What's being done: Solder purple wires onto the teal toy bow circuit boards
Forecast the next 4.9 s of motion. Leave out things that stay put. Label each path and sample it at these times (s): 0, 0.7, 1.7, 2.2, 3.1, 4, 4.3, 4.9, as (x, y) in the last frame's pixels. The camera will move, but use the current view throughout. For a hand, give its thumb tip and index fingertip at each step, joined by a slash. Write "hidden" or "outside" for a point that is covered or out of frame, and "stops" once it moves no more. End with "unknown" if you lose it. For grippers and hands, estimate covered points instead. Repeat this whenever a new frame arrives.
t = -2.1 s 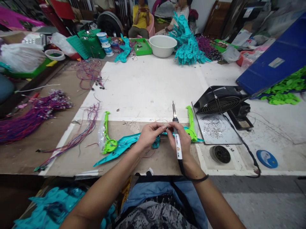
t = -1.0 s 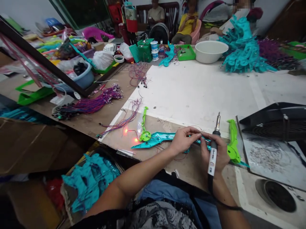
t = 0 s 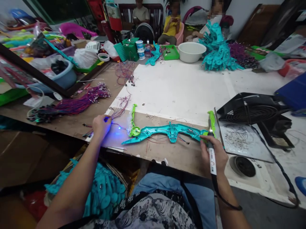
white-handled soldering iron: (212, 154) (198, 160) (199, 157) (196, 156) (197, 154) (196, 157) (195, 157) (196, 154)
small bunch of loose purple wires: (115, 114) (108, 120) (112, 114) (110, 110) (107, 113) stops
left hand: (110, 119)/(109, 118) (142, 138)/(144, 137) (108, 118)/(106, 116) (113, 121)/(116, 114) (115, 138)/(114, 139) (181, 143)/(184, 136) (183, 143)/(187, 142) (183, 138)/(183, 141)
right hand: (199, 141)/(201, 136) (189, 148)/(188, 144) (188, 146)/(192, 141) (187, 145)/(190, 140) (188, 144)/(189, 140) (186, 145)/(192, 142) (188, 145)/(192, 142) (187, 142)/(190, 138)

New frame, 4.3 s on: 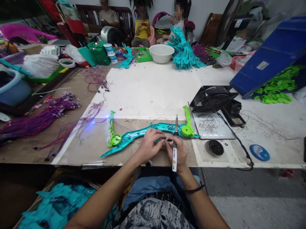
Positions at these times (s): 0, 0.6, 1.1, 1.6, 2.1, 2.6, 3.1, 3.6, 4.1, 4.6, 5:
white-handled soldering iron: (175, 151) (175, 148) (174, 147) (173, 149) (173, 151) (202, 171) (229, 190) (204, 172) (192, 164) (200, 172) (207, 177)
left hand: (163, 140)/(167, 138) (163, 136)/(163, 138) (161, 134)/(161, 136) (161, 135)/(163, 138) (163, 137)/(165, 139) (146, 142)/(143, 129) (144, 138)/(144, 130) (162, 136)/(162, 132) (169, 132)/(168, 134) (170, 134)/(168, 134) (170, 134)/(168, 134)
right hand: (168, 141)/(170, 137) (166, 139)/(168, 135) (164, 137)/(167, 133) (164, 139)/(167, 134) (166, 140)/(166, 135) (194, 158)/(193, 148) (226, 178)/(217, 163) (194, 157)/(191, 151) (184, 150)/(180, 145) (193, 159)/(189, 153) (200, 164)/(198, 159)

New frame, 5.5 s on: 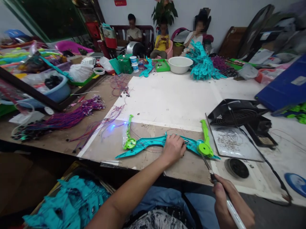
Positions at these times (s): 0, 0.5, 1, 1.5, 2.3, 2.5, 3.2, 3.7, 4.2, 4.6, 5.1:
white-handled soldering iron: (227, 200) (220, 199) (208, 184) (207, 182) (205, 178) (204, 177) (208, 181) (202, 168) (202, 167) stops
left hand: (184, 144)/(182, 144) (184, 143)/(182, 145) (184, 142)/(182, 143) (184, 141)/(183, 143) (185, 139)/(184, 141) (185, 139)/(184, 140) (176, 134)/(179, 134) (180, 139)/(181, 138) (179, 138)/(179, 140) stops
right hand: (217, 183)/(214, 176) (210, 180)/(207, 173) (200, 169)/(198, 162) (199, 168)/(197, 160) (197, 164)/(195, 157) (197, 164)/(194, 157) (199, 166)/(197, 159) (194, 156)/(191, 150) (193, 155)/(190, 149) (189, 154)/(185, 148) (192, 154)/(187, 148)

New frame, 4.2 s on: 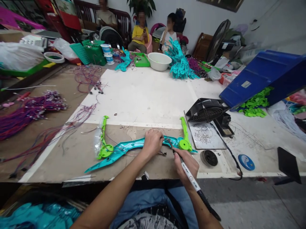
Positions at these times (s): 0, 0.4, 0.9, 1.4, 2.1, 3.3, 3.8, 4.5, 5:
white-handled soldering iron: (184, 165) (180, 165) (183, 165) (197, 171) (254, 189) (237, 119) stops
teal toy bow with green ends: (151, 142) (149, 142) (149, 142) (151, 141) (151, 140) (152, 143) (150, 143) (220, 186) outside
left hand: (163, 138)/(162, 140) (162, 138)/(162, 139) (162, 137)/(162, 139) (162, 136)/(162, 137) (162, 135)/(162, 136) (137, 162)/(138, 149) (123, 155)/(120, 142) (145, 158)/(151, 145) unknown
right hand: (176, 155)/(173, 149) (172, 154)/(169, 149) (175, 154)/(170, 149) (188, 158)/(184, 151) (244, 170)/(244, 169) (232, 120)/(233, 125) (174, 146)/(168, 134) (263, 222)/(267, 197) outside

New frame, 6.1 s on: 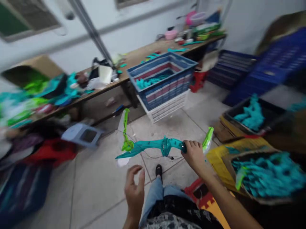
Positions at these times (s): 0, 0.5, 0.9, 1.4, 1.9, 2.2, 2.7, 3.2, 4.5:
teal toy bow with green ends: (165, 145) (215, 133) (291, 139) outside (272, 140) (262, 140) (257, 147) (261, 150) (230, 220)
cardboard box of teal bow parts: (270, 175) (270, 175) (270, 175) (270, 175) (258, 168) (256, 170) (254, 167) (254, 170) (171, 199)
left hand: (144, 170)/(143, 166) (218, 134)/(217, 139) outside/(293, 149) outside (273, 145)/(262, 143) (263, 145)/(253, 144) (258, 151)/(250, 148) (261, 154)/(253, 152) (215, 209)/(215, 205)
right hand: (183, 149)/(183, 143) (225, 152)/(228, 147) (272, 161)/(298, 164) (267, 150)/(289, 159) (292, 189)/(290, 190) (290, 193)/(284, 189) (290, 191)/(286, 191) (284, 189)/(281, 189) outside/(150, 227)

